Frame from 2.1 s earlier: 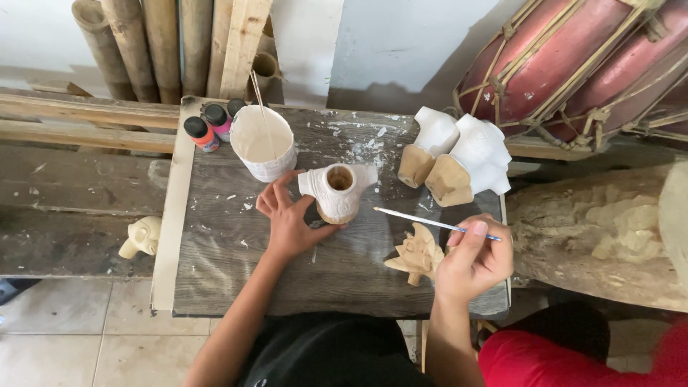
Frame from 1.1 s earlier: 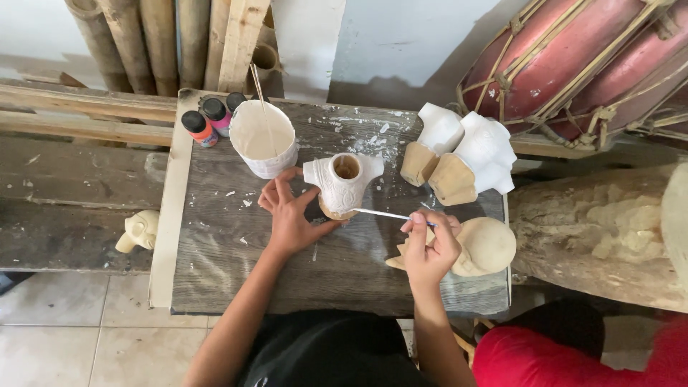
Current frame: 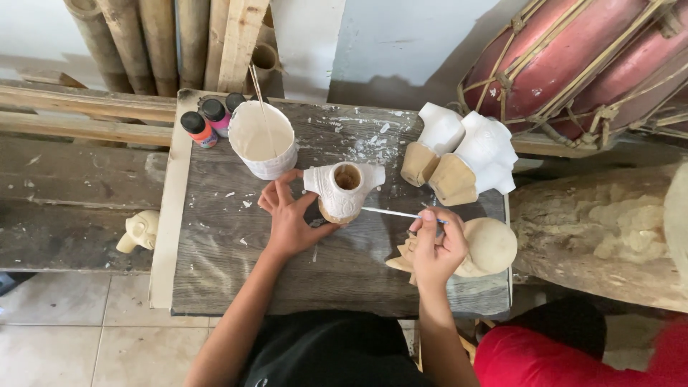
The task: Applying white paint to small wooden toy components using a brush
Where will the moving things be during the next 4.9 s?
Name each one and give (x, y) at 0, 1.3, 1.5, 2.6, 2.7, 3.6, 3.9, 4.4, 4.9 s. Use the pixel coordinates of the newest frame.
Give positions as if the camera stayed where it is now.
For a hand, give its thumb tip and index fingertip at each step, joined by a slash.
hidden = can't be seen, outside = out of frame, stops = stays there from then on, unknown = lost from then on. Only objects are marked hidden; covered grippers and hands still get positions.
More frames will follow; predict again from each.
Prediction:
thin white and blue paintbrush: (403, 215) (391, 222) (400, 218) (400, 222) (404, 223) (287, 128) (258, 140) (256, 130) (298, 102)
left hand: (341, 226)/(321, 197) (339, 227)/(317, 204) (338, 230)/(316, 205) (339, 228)/(320, 199) (340, 230)/(321, 200) (314, 229)/(296, 191) (310, 223)/(291, 193) stops
right hand: (428, 211)/(419, 217) (413, 215)/(404, 223) (424, 211)/(413, 219) (423, 222)/(414, 231) (430, 225)/(419, 234) (295, 120)/(287, 123) (257, 138)/(258, 140) (256, 127)/(258, 127) (314, 77)/(308, 86)

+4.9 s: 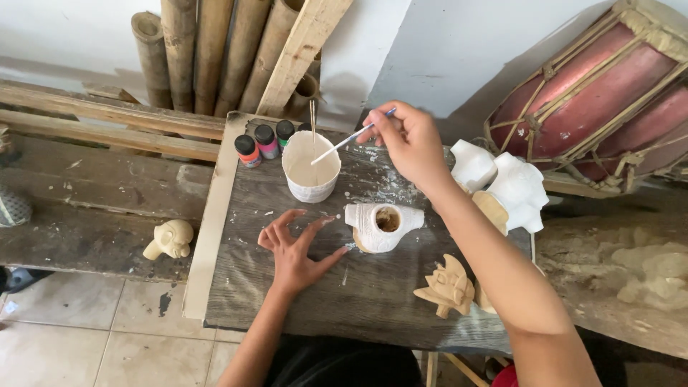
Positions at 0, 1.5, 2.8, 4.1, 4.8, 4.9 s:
thin white and blue paintbrush: (353, 137) (435, 248) (412, 275) (421, 269) (430, 267) (424, 268)
right hand: (371, 116)/(363, 123) (470, 238)/(463, 238) (435, 286)/(423, 284) (446, 279)/(434, 280) (456, 274)/(443, 274) (452, 274)/(440, 275)

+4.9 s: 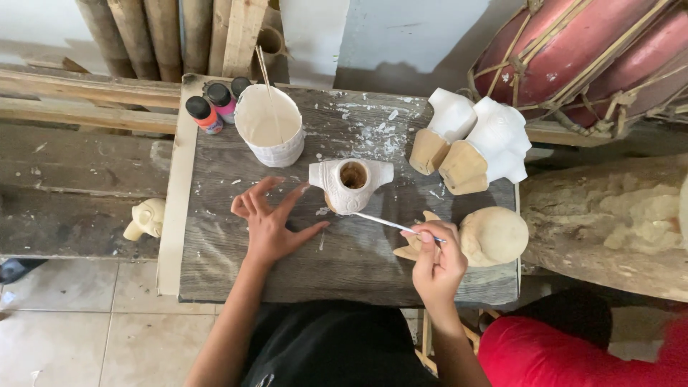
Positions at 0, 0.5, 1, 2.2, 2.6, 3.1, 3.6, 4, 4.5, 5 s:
thin white and blue paintbrush: (398, 227) (402, 217) (393, 218) (387, 225) (383, 228) (382, 229) (398, 224) (399, 224) (435, 222) (403, 177)
left hand: (324, 223)/(305, 189) (340, 221)/(318, 190) (344, 216)/(319, 194) (343, 216)/(320, 192) (342, 215)/(320, 192) (342, 215)/(320, 191) (342, 215)/(319, 193) stops
right hand: (427, 230)/(415, 232) (426, 216)/(414, 221) (412, 214)/(401, 221) (402, 226)/(394, 228) (402, 233)/(392, 233) (402, 231)/(392, 235) (420, 227)/(409, 231) (424, 225)/(411, 230) (478, 225)/(454, 229) (443, 175)/(424, 182)

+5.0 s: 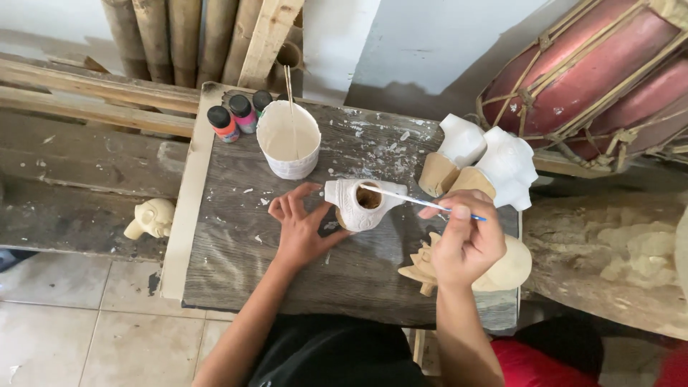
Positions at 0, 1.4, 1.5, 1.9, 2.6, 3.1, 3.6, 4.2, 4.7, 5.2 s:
thin white and blue paintbrush: (423, 202) (382, 217) (383, 224) (387, 228) (386, 223) (387, 218) (380, 217) (379, 230) (372, 255) (364, 251)
right hand: (462, 204)/(442, 209) (394, 214)/(390, 226) (398, 221)/(393, 233) (399, 228)/(393, 233) (399, 229)/(392, 228) (397, 220)/(393, 221) (395, 221)/(389, 223) (392, 238)/(385, 242) (390, 270)/(385, 266) (375, 284)/(372, 274)

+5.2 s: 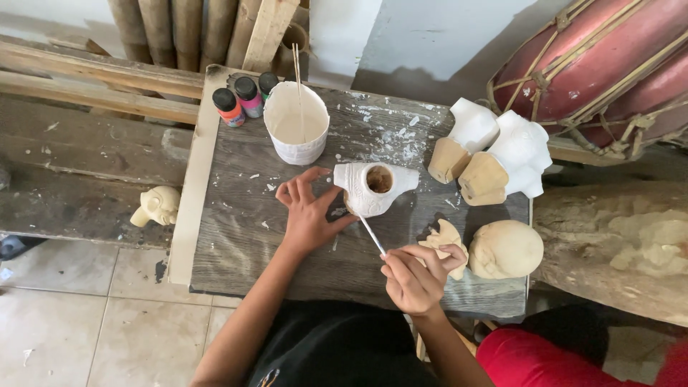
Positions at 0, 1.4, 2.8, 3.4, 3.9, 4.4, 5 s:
thin white and blue paintbrush: (373, 235) (376, 239) (383, 235) (407, 233) (409, 232) (466, 213) (310, 117)
right hand: (384, 269)/(381, 259) (383, 264)/(384, 259) (388, 257)/(387, 250) (423, 241)/(415, 244) (430, 240)/(421, 239) (520, 213)/(492, 216) (312, 115)/(314, 114)

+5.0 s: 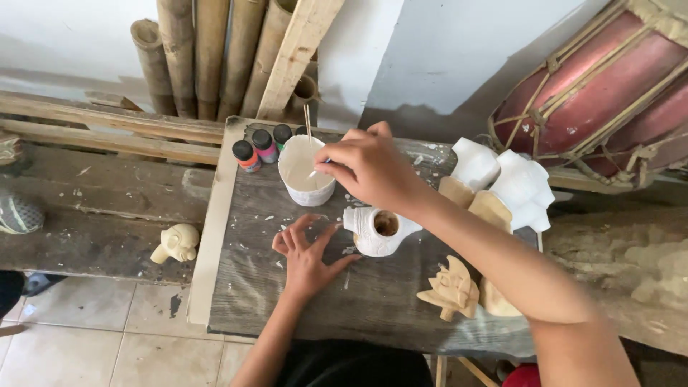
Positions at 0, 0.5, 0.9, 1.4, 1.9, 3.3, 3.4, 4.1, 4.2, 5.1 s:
thin white and blue paintbrush: (320, 169) (306, 171) (346, 137) (351, 141) (359, 136) (427, 233) (428, 232) (430, 247) (432, 245) (422, 278)
right hand: (322, 167)/(324, 165) (302, 171)/(302, 173) (362, 110)/(358, 122) (375, 113)/(370, 127) (381, 113)/(379, 128) (445, 216)/(437, 226) (446, 215)/(437, 226) (454, 239)/(444, 242) (458, 237)/(447, 240) (444, 289)/(433, 287)

